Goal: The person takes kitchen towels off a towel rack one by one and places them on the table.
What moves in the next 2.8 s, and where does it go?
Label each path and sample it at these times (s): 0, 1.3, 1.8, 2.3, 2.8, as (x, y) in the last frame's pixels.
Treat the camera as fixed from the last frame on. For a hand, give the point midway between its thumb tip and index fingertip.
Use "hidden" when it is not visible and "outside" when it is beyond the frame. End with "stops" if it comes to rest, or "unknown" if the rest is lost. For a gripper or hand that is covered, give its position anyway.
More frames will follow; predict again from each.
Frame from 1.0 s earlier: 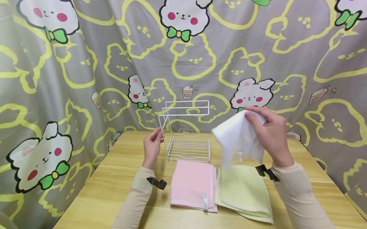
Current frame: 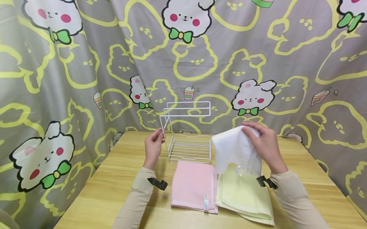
right hand: (244, 126) (240, 132) (238, 134) (237, 135) (243, 132)

